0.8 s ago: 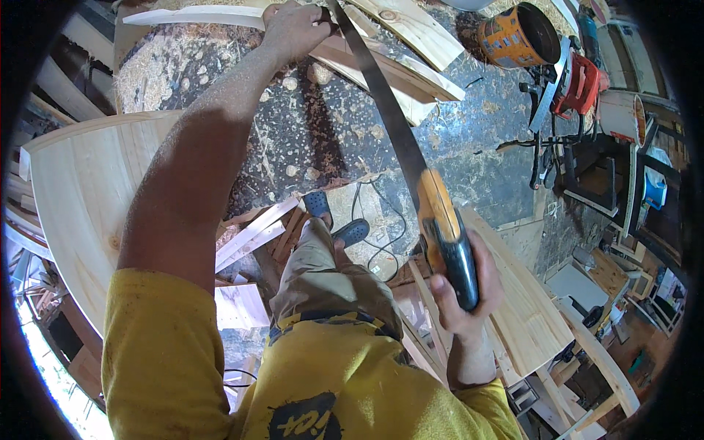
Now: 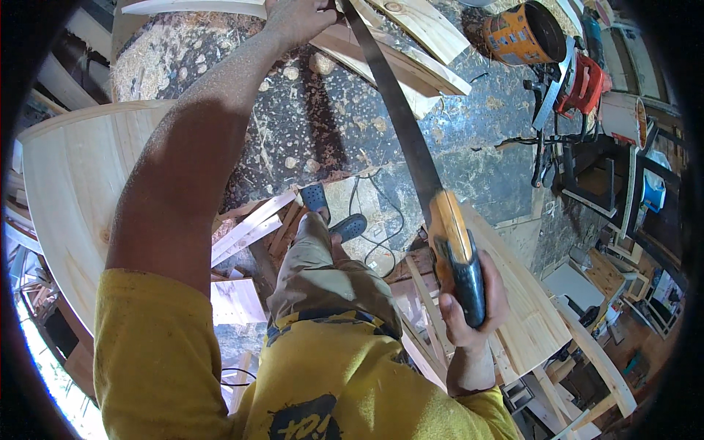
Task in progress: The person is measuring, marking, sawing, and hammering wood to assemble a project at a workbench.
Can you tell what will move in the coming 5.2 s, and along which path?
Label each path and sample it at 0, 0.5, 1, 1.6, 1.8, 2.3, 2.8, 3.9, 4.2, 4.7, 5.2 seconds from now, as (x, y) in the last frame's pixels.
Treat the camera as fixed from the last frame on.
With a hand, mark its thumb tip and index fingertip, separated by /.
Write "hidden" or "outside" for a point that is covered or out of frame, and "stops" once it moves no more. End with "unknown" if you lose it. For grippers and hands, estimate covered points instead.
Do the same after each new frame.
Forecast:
hand saw with orange and black handle: (422, 174) (411, 146) (404, 133) (411, 110) (409, 116) (415, 122) (412, 115) (410, 107) (433, 179) (431, 176) (419, 145)
left hand: (329, 15)/(319, 11) (325, 14)/(313, 14) (322, 16)/(317, 12) (312, 14)/(311, 8) (314, 18)/(317, 11) (318, 19)/(317, 11) (319, 17)/(318, 8) (309, 1)/outside (312, 2)/outside stops
right hand: (442, 287)/(474, 239) (433, 261)/(463, 212) (423, 248)/(447, 197) (432, 223)/(457, 162) (431, 232)/(456, 174) (443, 236)/(468, 183) (439, 232)/(462, 179) (442, 223)/(463, 172) (460, 295)/(482, 252) (458, 287)/(479, 241) (447, 252)/(469, 203)

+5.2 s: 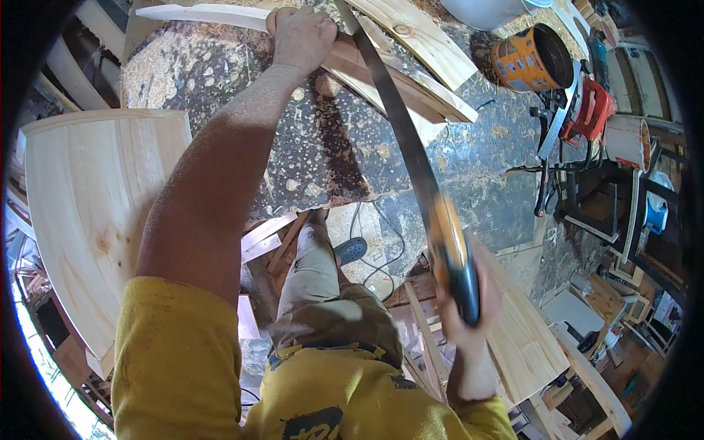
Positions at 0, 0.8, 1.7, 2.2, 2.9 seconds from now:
hand saw with orange and black handle: (421, 176) (401, 101) (424, 190) (421, 181) (410, 155)
long curved wooden strip: (336, 48) (319, 30) (333, 30) stops
left hand: (321, 23)/(319, 21) (307, 32)/(315, 18) (338, 41)/(318, 27) stops
right hand: (445, 286)/(470, 237) (417, 213)/(448, 151) (439, 313)/(467, 262) (434, 307)/(464, 255) (426, 269)/(456, 212)

